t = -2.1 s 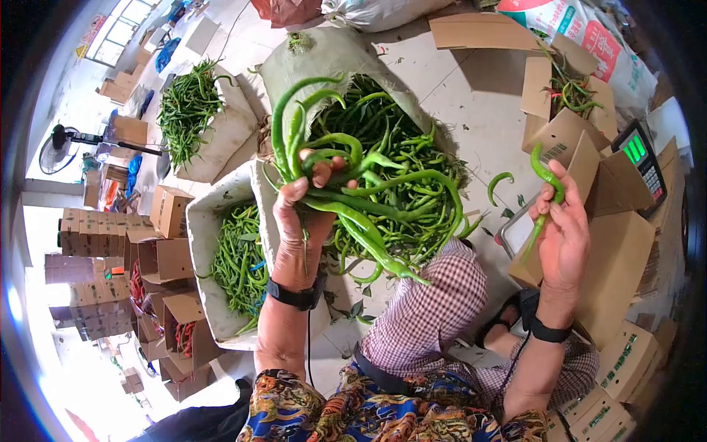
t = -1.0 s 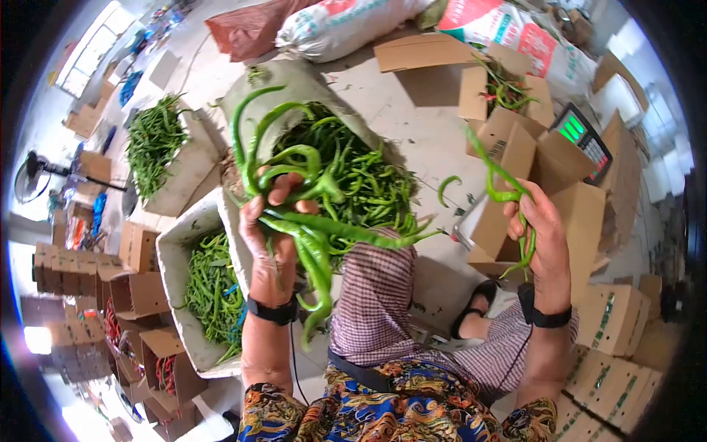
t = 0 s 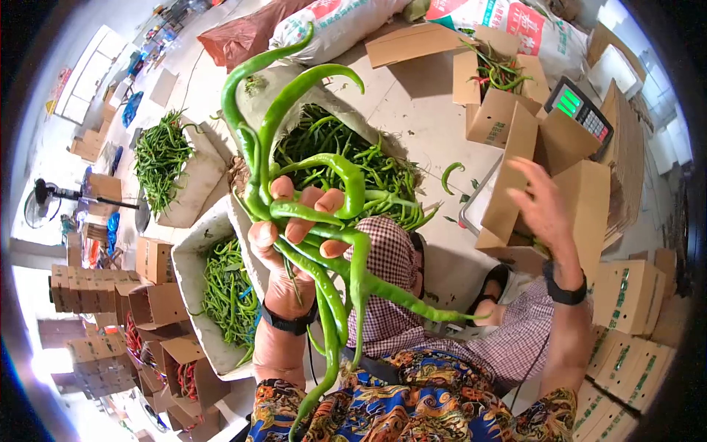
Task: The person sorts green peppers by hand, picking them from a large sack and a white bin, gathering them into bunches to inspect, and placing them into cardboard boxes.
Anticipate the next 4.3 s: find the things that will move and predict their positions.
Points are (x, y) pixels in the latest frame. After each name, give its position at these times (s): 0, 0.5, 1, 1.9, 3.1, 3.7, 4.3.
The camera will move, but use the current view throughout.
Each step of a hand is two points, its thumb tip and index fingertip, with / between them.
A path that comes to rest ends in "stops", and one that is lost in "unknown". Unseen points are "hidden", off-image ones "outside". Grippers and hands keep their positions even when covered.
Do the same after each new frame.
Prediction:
bunch of green peppers: (304, 221) (364, 237) (329, 263) (401, 270) (498, 289) (478, 298) (473, 300)
bunch of long green peppers: hidden hidden hidden hidden (539, 203) (565, 192) (600, 183)
left hand: (262, 231)/(270, 185) (321, 262)/(346, 238) (292, 271)/(305, 253) (374, 274)/(412, 242) (501, 315)/(519, 279) (466, 257)/(502, 258) (482, 263)/(496, 253)
right hand: (513, 193)/(514, 164) (390, 258)/(363, 238) (373, 293)/(361, 258) (468, 232)/(446, 220) (560, 192)/(537, 175) (582, 173)/(567, 155) (604, 163)/(597, 151)

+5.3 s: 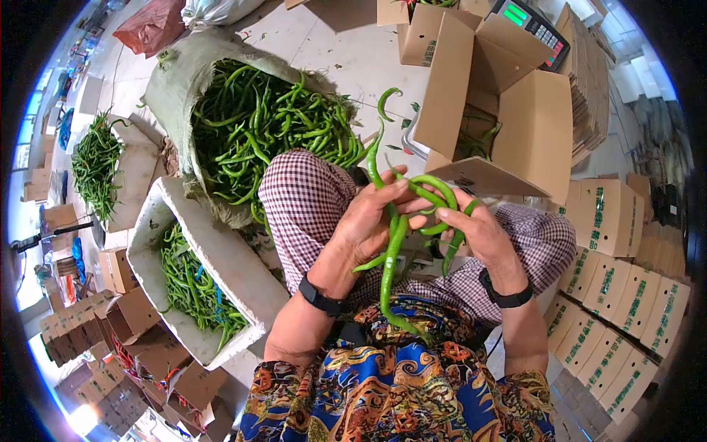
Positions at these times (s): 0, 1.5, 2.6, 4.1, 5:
bunch of green peppers: (407, 227) (565, 151) (547, 128) (549, 120) (464, 98)
left hand: (399, 179)/(410, 168) (372, 234)/(382, 215) (503, 49)/(509, 52) (562, 118)/(547, 99) (372, 135)/(375, 127)
right hand: (442, 212)/(429, 192) (584, 122)/(567, 108) (585, 126)/(551, 85) (574, 112)/(544, 89) (423, 182)/(416, 182)

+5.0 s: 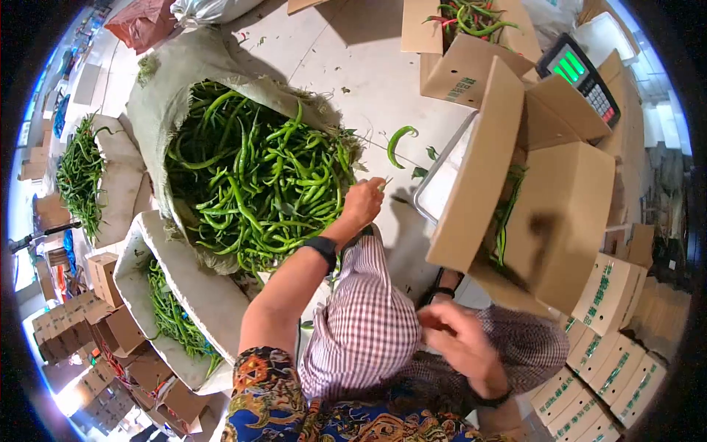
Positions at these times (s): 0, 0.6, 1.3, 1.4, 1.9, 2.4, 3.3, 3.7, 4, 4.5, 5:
short curved green pepper: (394, 141) (383, 147) (391, 231) (388, 228) (383, 236) (378, 235) (367, 232) (552, 200) (521, 257) hidden hidden
bunch of green peppers: hidden hidden hidden hidden (312, 202) (314, 203) (184, 220) (134, 283) (131, 322) (179, 332) (195, 341)
left hand: (378, 196)/(382, 184) (377, 169)/(376, 164) (275, 224)/(274, 217) (271, 215)/(272, 209) (311, 210)/(311, 187) (307, 224)/(295, 202) (147, 211)/(155, 193) (89, 273)/(93, 230) (89, 313)/(90, 262) (133, 336)/(145, 287) (136, 297)/(147, 263)
right hand: (430, 329)/(422, 318) (408, 253)/(402, 255) (392, 216)/(391, 212) (389, 220)/(387, 215) (383, 231)/(378, 231) (377, 233)/(373, 231) (365, 231)/(362, 223) (542, 237)/(534, 215) (569, 242)/(575, 183) (200, 355)/(198, 305) (154, 323)/(169, 274)

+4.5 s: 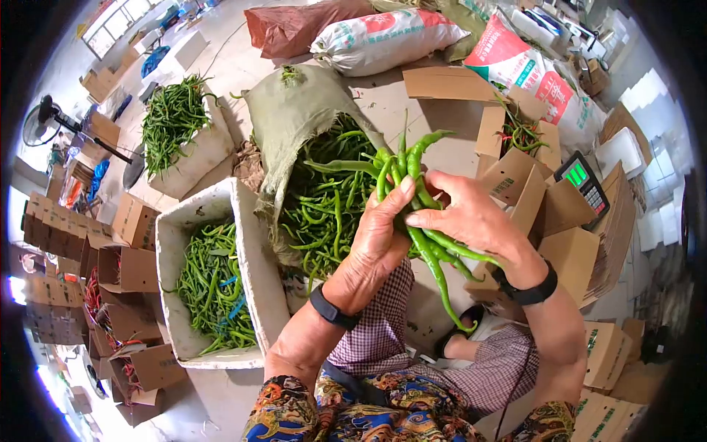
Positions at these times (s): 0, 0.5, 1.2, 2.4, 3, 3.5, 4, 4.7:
bunch of green peppers: (414, 199) (388, 227) (421, 228) (391, 260) (403, 267) (440, 257) (449, 261) (441, 281)
left hand: (408, 180)/(417, 170) (374, 179)/(391, 170) (440, 210)/(434, 190) (376, 226)/(404, 228) (410, 219)/(421, 221) (451, 211)/(448, 219) (437, 215)/(441, 217) (434, 218)/(441, 213)
right hand: (413, 218)/(418, 198) (451, 171)/(445, 168) (442, 193)/(446, 185) (424, 211)/(408, 194) (506, 199)/(495, 199) (521, 244)/(521, 247) (474, 281)/(476, 269) (453, 309)/(444, 290)

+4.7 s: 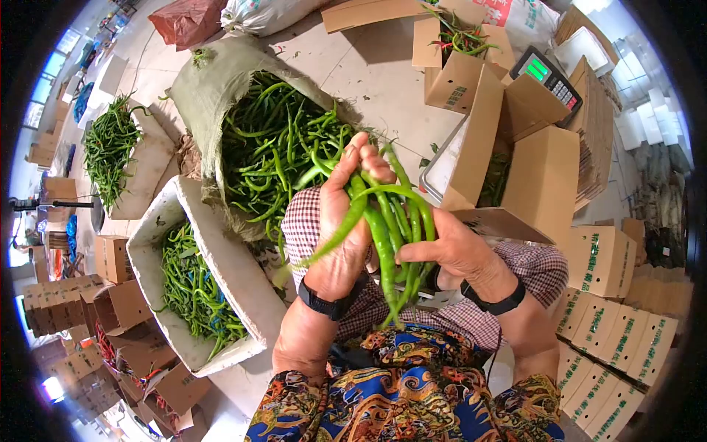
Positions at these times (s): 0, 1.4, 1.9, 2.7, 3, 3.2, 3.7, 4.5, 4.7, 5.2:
bunch of green peppers: (389, 215) (451, 236) (487, 234) (497, 232) (535, 206) (592, 171) (470, 160) hidden hidden hidden
straight green pepper: hidden hidden hidden hidden hidden hidden (279, 171) (279, 153) (237, 186) hidden
left hand: (350, 144)/(361, 136) (441, 198)/(446, 206) (440, 218)/(448, 212) (442, 258)/(445, 239) (398, 252)/(404, 233) (289, 229)/(295, 215) (316, 233)/(316, 228) (278, 172)/(272, 172) (230, 210)/(228, 203) (241, 211)/(237, 185)
right hand: (404, 249)/(391, 226) (444, 254)/(440, 219) (504, 221)/(488, 209) (534, 215)/(497, 206) (554, 217)/(530, 161) (600, 161)/(590, 132) (432, 219)/(425, 210) (402, 232)/(396, 226) (398, 227)/(394, 222) (396, 227)/(389, 224)

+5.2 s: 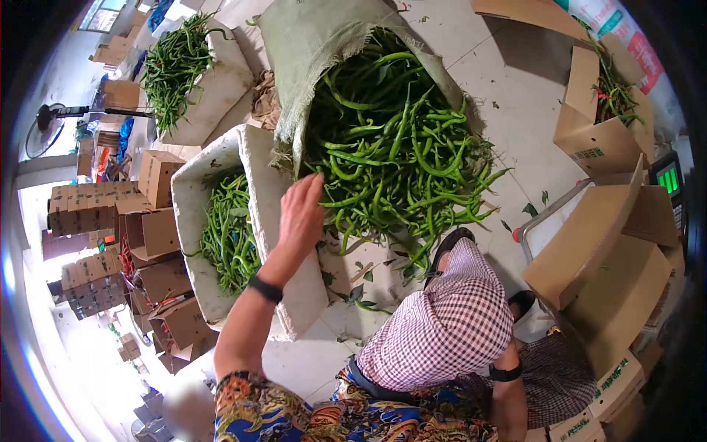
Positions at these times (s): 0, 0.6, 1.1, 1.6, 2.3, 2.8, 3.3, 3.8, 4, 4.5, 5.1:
bunch of green peppers: (353, 171) (377, 156) (395, 161) (333, 166) (390, 269) (459, 292) (441, 315) (466, 367) (462, 362) (469, 340) (487, 346)
long green pepper: hidden hidden hidden (354, 206) (417, 368) (493, 422) hidden hidden hidden hidden hidden
long green pepper: hidden hidden hidden (377, 90) (613, 130) (583, 254) (507, 308) (619, 331) hidden (550, 349) (632, 320)
left hand: (315, 207)/(320, 175) (350, 169)/(354, 154) (378, 178)/(379, 152) (309, 168)/(312, 140) (387, 339)/(408, 135) (473, 338)/(500, 223) (419, 358)/(459, 256) (444, 430)/(505, 322) (456, 410)/(510, 316) (487, 348)/(495, 288) (500, 348)/(515, 306)
right hand: (484, 297)/(477, 286) (480, 284)/(474, 277) (483, 284)/(477, 274) (481, 288)/(478, 276) (473, 361)/(486, 357) (538, 394)/(529, 394) unknown

